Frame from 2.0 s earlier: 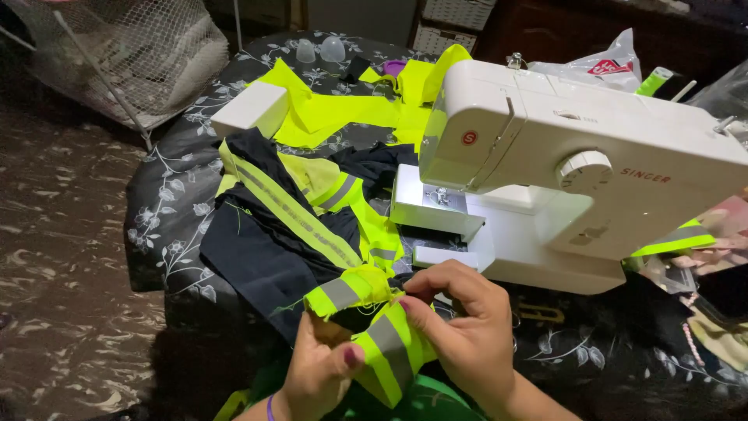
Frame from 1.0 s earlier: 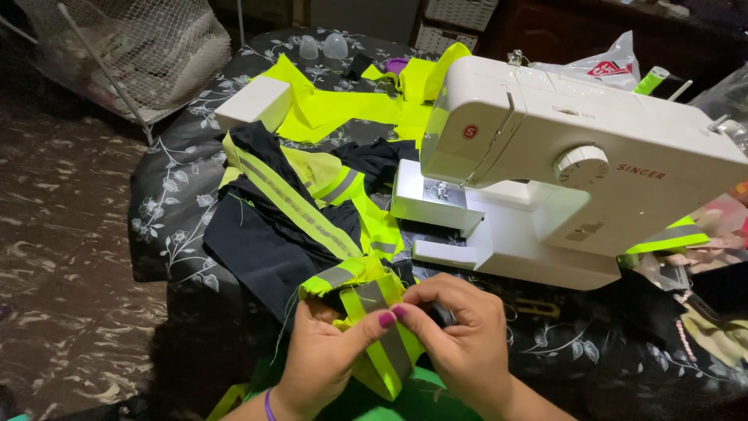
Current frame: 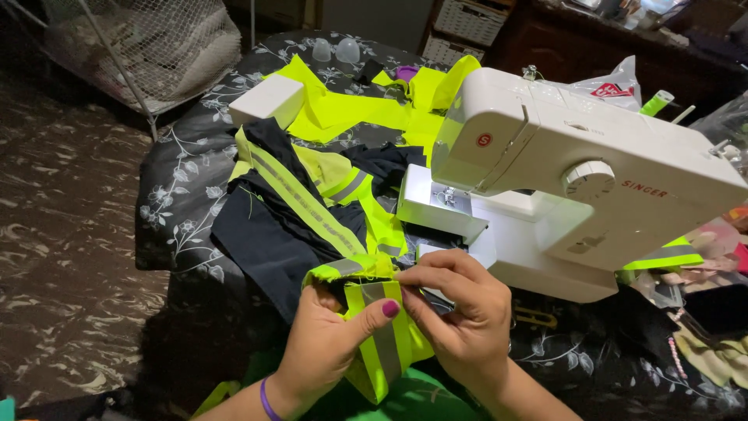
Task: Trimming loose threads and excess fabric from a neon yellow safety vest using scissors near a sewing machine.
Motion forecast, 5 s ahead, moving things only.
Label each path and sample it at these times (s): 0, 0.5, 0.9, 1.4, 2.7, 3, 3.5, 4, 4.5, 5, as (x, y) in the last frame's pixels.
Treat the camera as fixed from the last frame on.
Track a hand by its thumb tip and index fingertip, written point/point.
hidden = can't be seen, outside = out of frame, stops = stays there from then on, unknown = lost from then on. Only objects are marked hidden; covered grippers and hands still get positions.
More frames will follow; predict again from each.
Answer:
left hand: (397, 299)/(394, 264) (397, 299)/(399, 275) (403, 310)/(407, 299) (375, 316)/(345, 311) (393, 322)/(384, 313) (404, 346)/(396, 346) (406, 373)/(395, 351) (393, 347)/(396, 325) (357, 344)/(387, 339) (387, 349)/(395, 342)
right hand: (404, 287)/(401, 279) (411, 283)/(406, 279) (400, 296)/(415, 283) (414, 305)/(430, 289) (418, 323)/(436, 308) (426, 328)/(446, 323) (437, 339)/(453, 333) (428, 319)/(437, 285) (427, 359)/(414, 308) (385, 396)/(386, 399)

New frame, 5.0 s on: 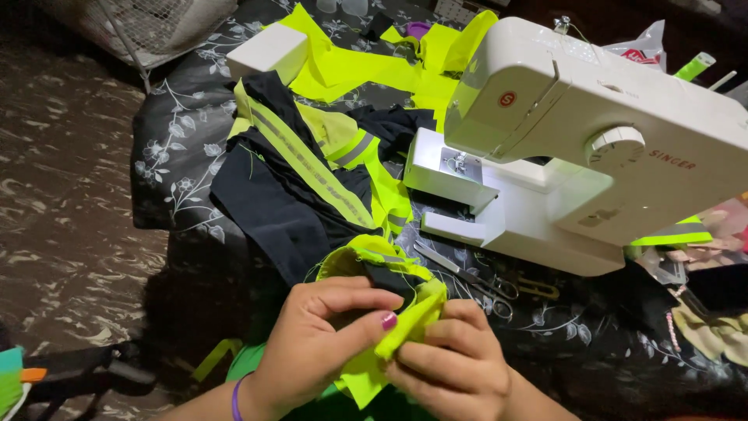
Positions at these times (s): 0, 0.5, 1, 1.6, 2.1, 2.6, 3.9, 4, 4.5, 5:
left hand: (393, 318)/(401, 310) (397, 336)/(397, 302) (388, 310)/(393, 296) (387, 314)/(394, 298) (389, 315)/(393, 306) (412, 323)/(390, 340) (417, 334)/(423, 325) (414, 328)/(414, 328) (412, 322)/(410, 320) (411, 323)/(367, 331)
right hand: (390, 364)/(390, 367) (419, 352)/(416, 337) (430, 366)/(425, 352) (421, 368)/(421, 363) (429, 370)/(425, 358) (424, 363)/(427, 358) (439, 318)/(436, 308) (455, 321)/(434, 302) (440, 321)/(430, 312) (444, 312)/(434, 307)

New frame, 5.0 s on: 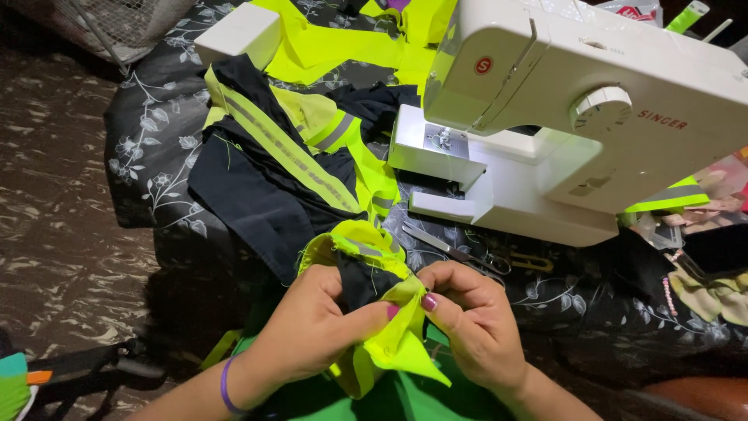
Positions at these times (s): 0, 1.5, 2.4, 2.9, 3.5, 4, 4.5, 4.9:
neon yellow and navy safety vest: (328, 213) (330, 217) (314, 187) (317, 184) (344, 196) (362, 203) (365, 207) (368, 207)
left hand: (393, 309)/(348, 321) (370, 301)/(396, 293) (341, 230)/(299, 228) (308, 226)/(268, 225) (370, 229)/(340, 198) (358, 190)/(355, 203) (353, 193)/(356, 207) (361, 210)/(364, 220)
right hand: (426, 296)/(416, 292) (467, 244)/(458, 252) (438, 256)/(427, 258) (439, 255)/(436, 265) (445, 218)/(450, 231) (454, 196)/(452, 208) (463, 204)/(459, 215) (465, 216)/(461, 223)

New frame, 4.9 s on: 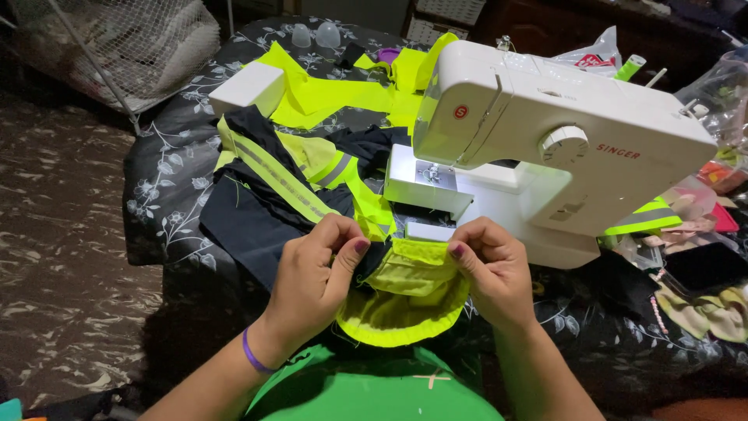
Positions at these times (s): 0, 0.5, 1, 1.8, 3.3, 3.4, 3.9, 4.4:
neon yellow and navy safety vest: (366, 236) (350, 219) (347, 217) (354, 220) stops
left hand: (360, 238)/(363, 247) (384, 256)/(378, 258) (394, 281)/(387, 249) (396, 258)/(391, 262) (406, 289)/(396, 244) (403, 298)/(396, 243) (397, 306)/(397, 240) (383, 299)/(384, 248)
right hand: (453, 241)/(450, 248) (427, 277)/(425, 271) (436, 258)/(423, 270) (443, 263)/(424, 280) (436, 274)/(428, 259) (437, 272)/(430, 258) (442, 266)/(438, 254) (446, 263)/(441, 249)

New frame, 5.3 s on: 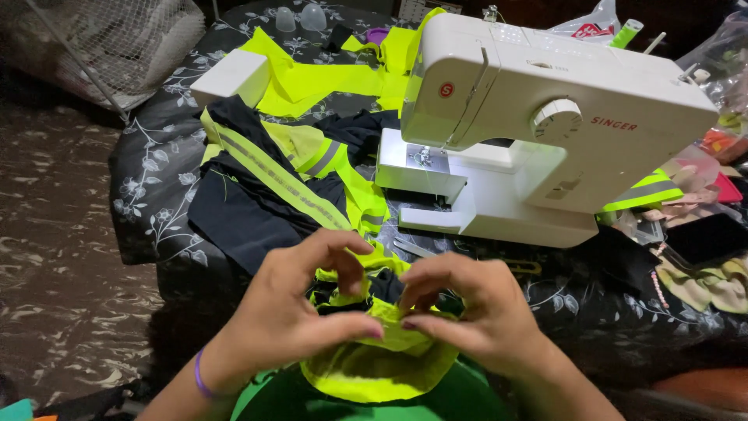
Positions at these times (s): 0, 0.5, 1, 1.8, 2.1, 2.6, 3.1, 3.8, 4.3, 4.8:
neon yellow and navy safety vest: (339, 232) (340, 223) (278, 103) (313, 217) (307, 205) (302, 206) (300, 198) (309, 209) (316, 218) (304, 203)
left hand: (387, 332)/(373, 253) (332, 203)/(310, 233) (131, 29)/outside (321, 212)/(304, 207) (240, 163)/(250, 171) (316, 208)/(285, 207) (285, 168)/(279, 173) (339, 212)/(319, 181) (359, 187)/(330, 182) (380, 301)/(368, 244)
right hand: (400, 327)/(402, 279) (419, 258)/(414, 225) outside (382, 288)/(365, 277) (392, 264)/(385, 255) (325, 305)/(322, 299) (359, 253)/(382, 210) (380, 290)/(368, 269) (397, 270)/(382, 259) (406, 270)/(399, 244)

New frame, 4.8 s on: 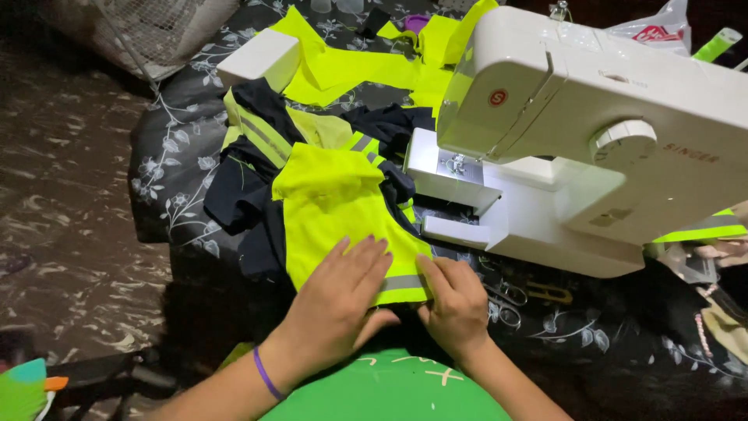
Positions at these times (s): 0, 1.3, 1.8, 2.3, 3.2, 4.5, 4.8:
neon yellow and navy safety vest: (327, 205) (329, 206) (326, 198) (320, 172) (312, 172) (311, 179) (312, 181)
left hand: (398, 320)/(392, 259) (333, 329)/(353, 326) (343, 273)/(344, 268) (332, 235)/(321, 225) (326, 235)/(321, 223) (291, 249)/(306, 237) (289, 253)/(299, 249)
right hand: (428, 285)/(423, 258) (410, 308)/(418, 310) (425, 265)/(415, 259) (377, 209)/(370, 198) (360, 234)/(366, 228) (346, 256)/(349, 244) (343, 259)/(343, 249)

